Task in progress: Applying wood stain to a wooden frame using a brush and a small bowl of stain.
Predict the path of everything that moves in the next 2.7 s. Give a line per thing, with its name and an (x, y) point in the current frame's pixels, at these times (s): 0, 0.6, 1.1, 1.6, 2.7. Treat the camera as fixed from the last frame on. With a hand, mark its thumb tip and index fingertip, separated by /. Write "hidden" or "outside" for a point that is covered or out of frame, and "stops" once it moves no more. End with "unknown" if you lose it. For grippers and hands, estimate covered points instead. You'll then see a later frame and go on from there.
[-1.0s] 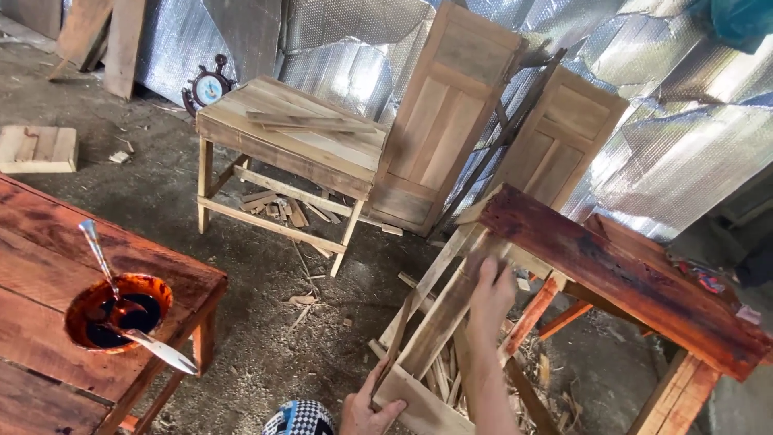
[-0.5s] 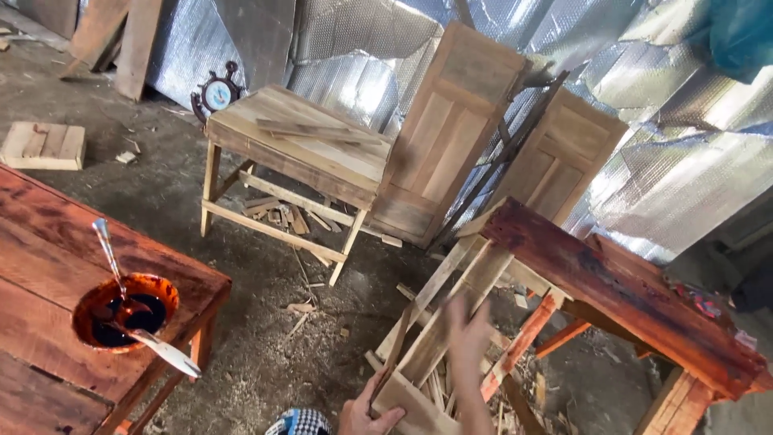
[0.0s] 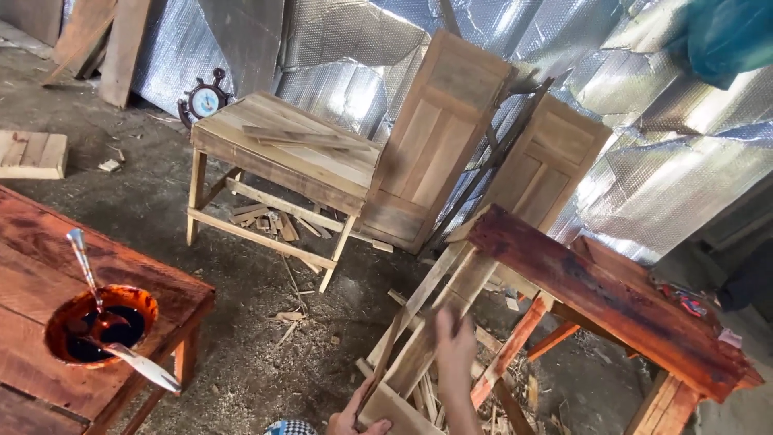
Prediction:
small piece of brown sandpaper: (444, 318) hidden hidden hidden (421, 385)
left hand: (390, 414)/(375, 376) (391, 420)/(372, 379) (388, 423)/(369, 382) (389, 423)/(375, 381) (411, 416)/(390, 372)
right hand: (448, 305)/(461, 310) (489, 277)/(492, 277) (484, 273)/(482, 279) (470, 286)/(469, 285) (428, 389)/(429, 374)

